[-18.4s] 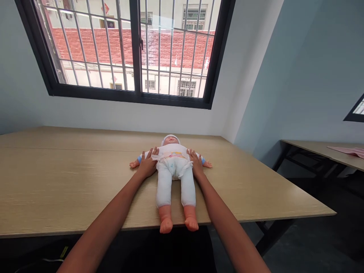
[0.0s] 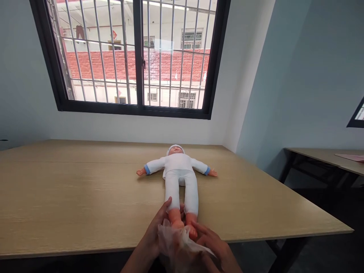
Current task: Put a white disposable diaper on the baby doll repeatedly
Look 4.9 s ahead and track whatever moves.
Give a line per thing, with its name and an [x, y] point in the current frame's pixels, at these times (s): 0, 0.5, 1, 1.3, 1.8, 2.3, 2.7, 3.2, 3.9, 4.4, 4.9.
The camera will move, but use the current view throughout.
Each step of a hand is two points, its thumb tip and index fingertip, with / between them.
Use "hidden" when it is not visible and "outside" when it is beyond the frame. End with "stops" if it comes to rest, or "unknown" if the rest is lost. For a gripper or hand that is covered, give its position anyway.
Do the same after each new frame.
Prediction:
baby doll in white outfit: [180, 175] [177, 174] [175, 165] [173, 157] [176, 152] [175, 151] [177, 153] [178, 154] [181, 170] [181, 169] [179, 174]
white disposable diaper: [183, 249] [212, 232] [246, 159] [233, 194] [234, 197] [236, 198] [181, 195] [181, 194] [170, 198] [167, 199] [180, 196]
left hand: [173, 199]/[185, 209] [166, 196]/[185, 198] [163, 167]/[186, 171] [165, 152]/[185, 154] [160, 132]/[179, 134] [161, 134]/[179, 136] [165, 136]/[183, 137] [167, 139]/[185, 141] [172, 184]/[198, 190] [171, 182]/[196, 187] [167, 201]/[190, 203]
right hand: [197, 253]/[191, 256] [230, 217]/[224, 222] [258, 160]/[257, 155] [236, 220]/[220, 205] [247, 228]/[228, 208] [231, 219]/[219, 202] [183, 221]/[171, 203] [179, 217]/[169, 199] [172, 189]/[192, 190] [166, 198]/[173, 186] unknown

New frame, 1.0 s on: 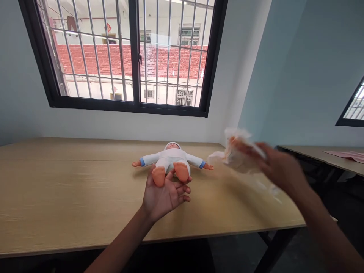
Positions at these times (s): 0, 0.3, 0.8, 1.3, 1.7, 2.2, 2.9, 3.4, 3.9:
baby doll in white outfit: [172, 162] [170, 154] [173, 149] [172, 148] [174, 150] [175, 151] [178, 167] [178, 166] [176, 170]
white disposable diaper: [242, 155] [228, 190] [230, 192] [232, 193] [178, 191] [178, 190] [167, 194] [164, 195] [177, 192]
left hand: [160, 164]/[183, 167] [162, 149]/[182, 151] [157, 129]/[176, 131] [158, 131]/[176, 133] [162, 133]/[180, 134] [164, 136]/[182, 138] [169, 180]/[194, 186] [168, 178]/[193, 183] [164, 197]/[187, 199]
right hand: [253, 157]/[251, 151] [231, 214]/[216, 200] [241, 221]/[223, 203] [226, 214]/[215, 198] [180, 216]/[168, 199] [176, 212]/[167, 195] [169, 186]/[189, 186] [163, 194]/[170, 183] unknown

